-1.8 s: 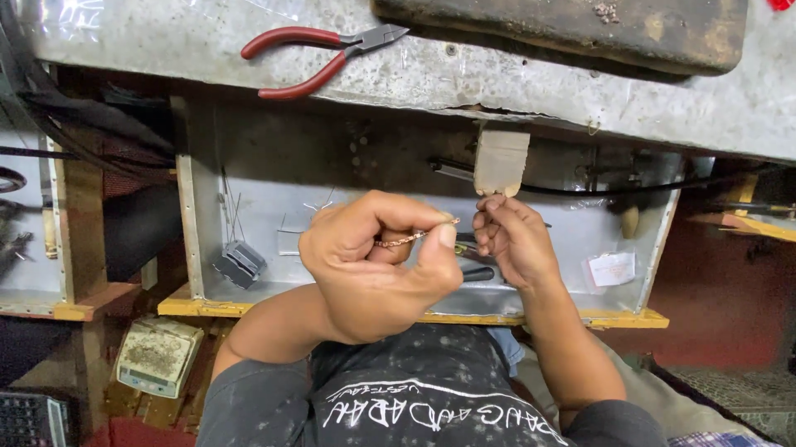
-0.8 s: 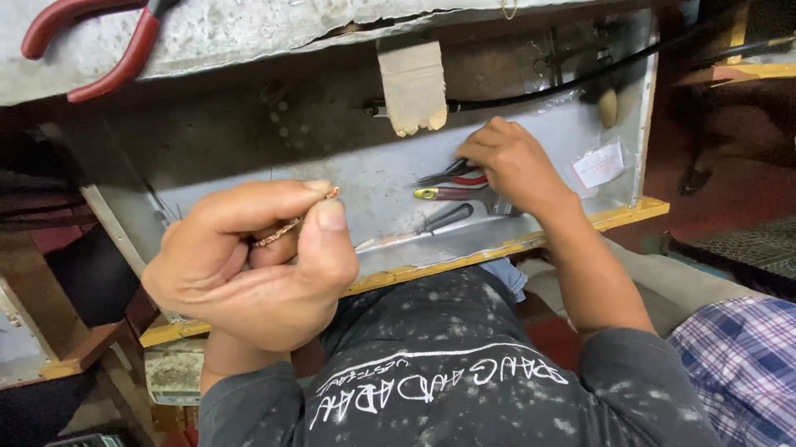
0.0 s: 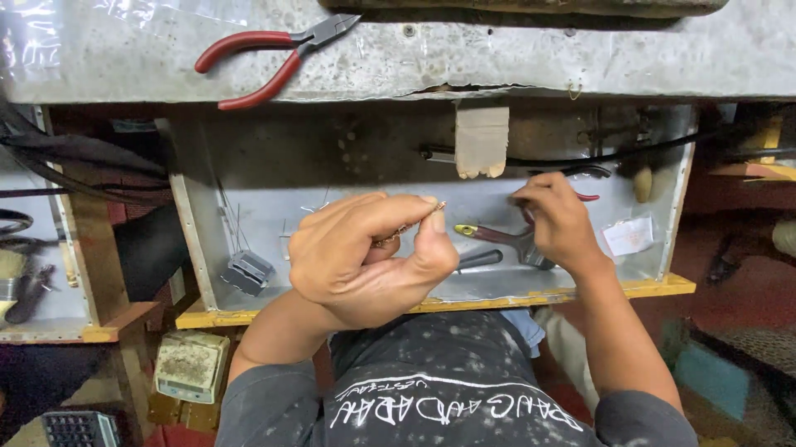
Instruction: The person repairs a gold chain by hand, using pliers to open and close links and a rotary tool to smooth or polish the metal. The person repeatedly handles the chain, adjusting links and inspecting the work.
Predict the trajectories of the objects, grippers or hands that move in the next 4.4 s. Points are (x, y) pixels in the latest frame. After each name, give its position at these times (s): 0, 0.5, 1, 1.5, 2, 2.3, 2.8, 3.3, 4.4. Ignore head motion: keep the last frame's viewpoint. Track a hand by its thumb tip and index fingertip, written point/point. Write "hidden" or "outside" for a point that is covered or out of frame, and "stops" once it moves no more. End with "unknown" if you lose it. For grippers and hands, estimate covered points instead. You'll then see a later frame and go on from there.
gold chain: (393, 235) (411, 233) (447, 237) (496, 234) (500, 237) (457, 244) stops
red-handled pliers: (527, 214) (538, 238) (578, 224) (581, 222) (577, 223) (571, 235) (564, 221) (562, 220) (559, 232)
left hand: (436, 210)/(431, 209) (454, 222)/(450, 216) (486, 225)/(485, 230) (504, 235)/(501, 235) (497, 240)/(500, 235) (503, 230)/(503, 236) (491, 239)/(490, 239) (486, 241)/(486, 238) (493, 238)/(491, 242)
right hand: (543, 203)/(518, 196) (502, 249)/(470, 228) (500, 235)/(500, 219) (505, 224)/(499, 227) (505, 223)/(500, 227) (501, 225)/(500, 229) (506, 228)/(502, 235) (503, 227)/(500, 233) (512, 233)/(503, 236)

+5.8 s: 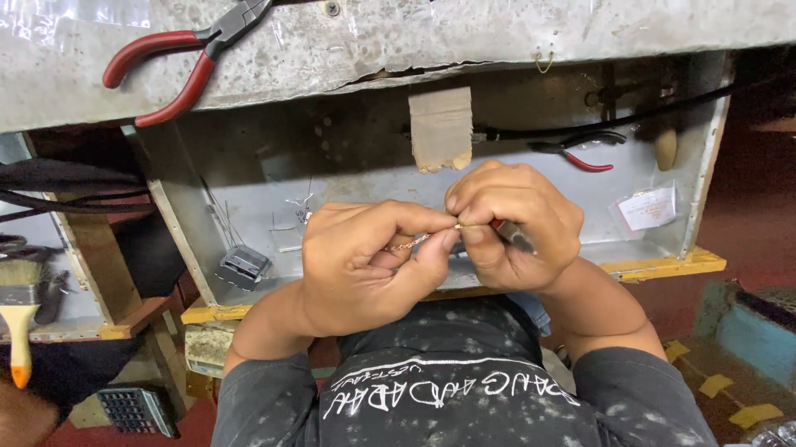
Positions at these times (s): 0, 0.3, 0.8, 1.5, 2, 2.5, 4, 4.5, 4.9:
gold chain: (410, 243) (375, 260) (373, 257) (307, 275) (401, 155) hidden hidden hidden hidden
red-handled pliers: (512, 233) (466, 231) (454, 224) (444, 229) (479, 207) stops
silver rotary tool handpiece: (476, 134) (476, 134) (476, 134) (476, 134) (501, 132) (471, 183) (649, 216) (583, 199) (561, 260)
left hand: (452, 234)/(448, 230) (428, 243)/(423, 236) (423, 243)/(418, 234) (400, 217)/(400, 215) (399, 158)/(396, 155) (416, 154)/(412, 146) (383, 185)/(375, 178) (415, 204)/(407, 196) (405, 203)/(397, 201)
right hand: (468, 217)/(468, 215) (448, 233)/(427, 200) (443, 205)/(421, 197) (435, 242)/(427, 226) (517, 125)/(499, 147) (539, 174)/(526, 177) (624, 177)/(596, 144) (636, 195)/(612, 201) (612, 243)/(578, 235)

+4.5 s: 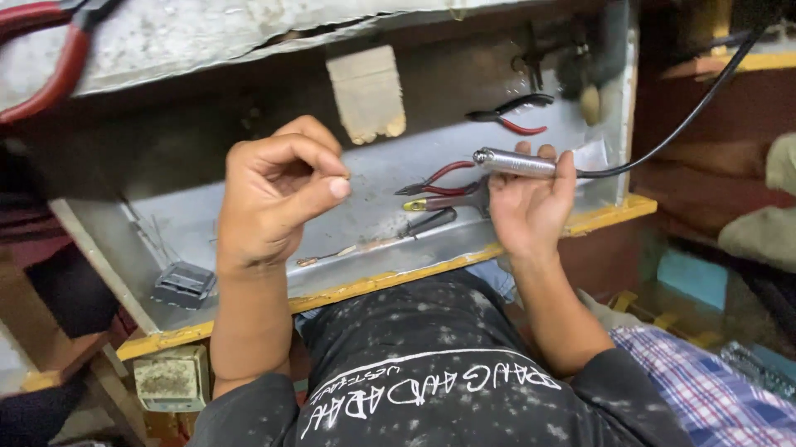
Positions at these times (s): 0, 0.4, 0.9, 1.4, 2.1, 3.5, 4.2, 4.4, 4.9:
gold chain: hidden hidden (313, 203) (324, 191) hidden (338, 124) (335, 128) (334, 126) (318, 138)
silver rotary tool handpiece: (520, 163) (488, 219) (408, 228) (413, 213) (425, 236) (407, 191) (405, 189) (415, 188) (432, 185)
left hand: (352, 183)/(342, 176) (340, 182)/(331, 181) (357, 216)/(350, 209) (367, 203)/(365, 196) (344, 166)/(343, 164) (337, 132)/(341, 134) (334, 133)/(337, 132) (333, 130)/(337, 132) (345, 132)/(343, 132)
right hand: (566, 153)/(547, 161) (543, 190)/(513, 190) (375, 201)/(372, 202) (374, 183)/(375, 189) (412, 233)/(420, 239) (387, 190)/(403, 151) (376, 187)/(396, 150) (389, 183)/(406, 149) (414, 182)/(426, 146)

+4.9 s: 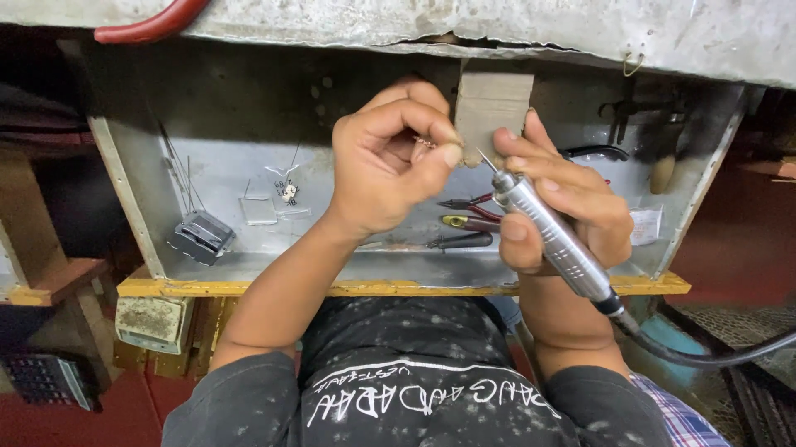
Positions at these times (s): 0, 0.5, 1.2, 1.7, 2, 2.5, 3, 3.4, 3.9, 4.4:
gold chain: (427, 143) (471, 155) (474, 159) (329, 115) (365, 124) (400, 155) (342, 103) (439, 177) (400, 131) (413, 136)
red-handled pliers: (468, 205) (468, 205) (468, 205) (468, 205) (468, 205) (465, 207) (462, 268) (487, 205) (470, 209) (468, 205)
silver rotary tool handpiece: (553, 238) (548, 248) (552, 252) (563, 132) (474, 140) (495, 129) (534, 107) stops
left hand: (460, 145)/(455, 144) (463, 158)/(461, 158) (471, 170)/(467, 160) (330, 116)/(322, 119) (362, 126)/(355, 129) (389, 150)/(386, 158) (449, 196)/(442, 196) (437, 177)/(431, 180) (451, 200)/(445, 200) (444, 189)/(439, 196)
right hand: (520, 222)/(547, 189) (510, 231)/(542, 201) (515, 235)/(541, 203) (541, 94)/(520, 82) (483, 145)/(472, 130) (479, 205)/(476, 195) (464, 262)/(446, 231) (475, 189)/(460, 178) (477, 184)/(459, 181) (483, 175)/(459, 179)

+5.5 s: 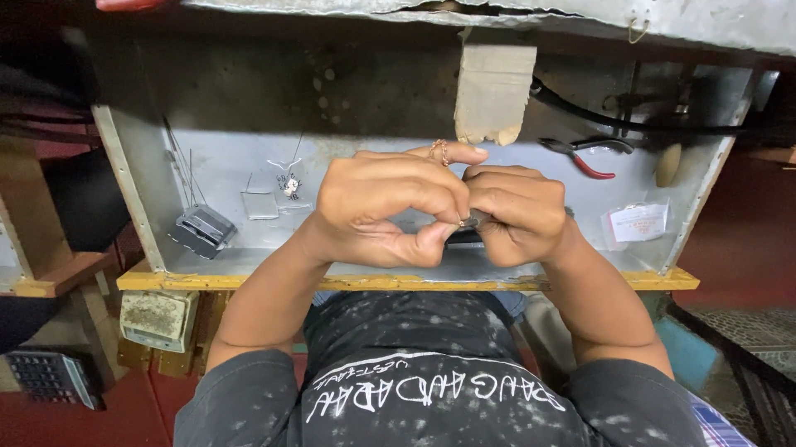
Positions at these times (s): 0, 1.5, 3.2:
gold chain: (439, 151) (440, 152) (386, 170)
red-handled pliers: (474, 220) (493, 232) (485, 215)
left hand: (454, 213)/(454, 220) (476, 239)/(480, 240) (400, 169)/(401, 171)
right hand: (481, 194)/(460, 211) (468, 213)/(479, 234) unknown

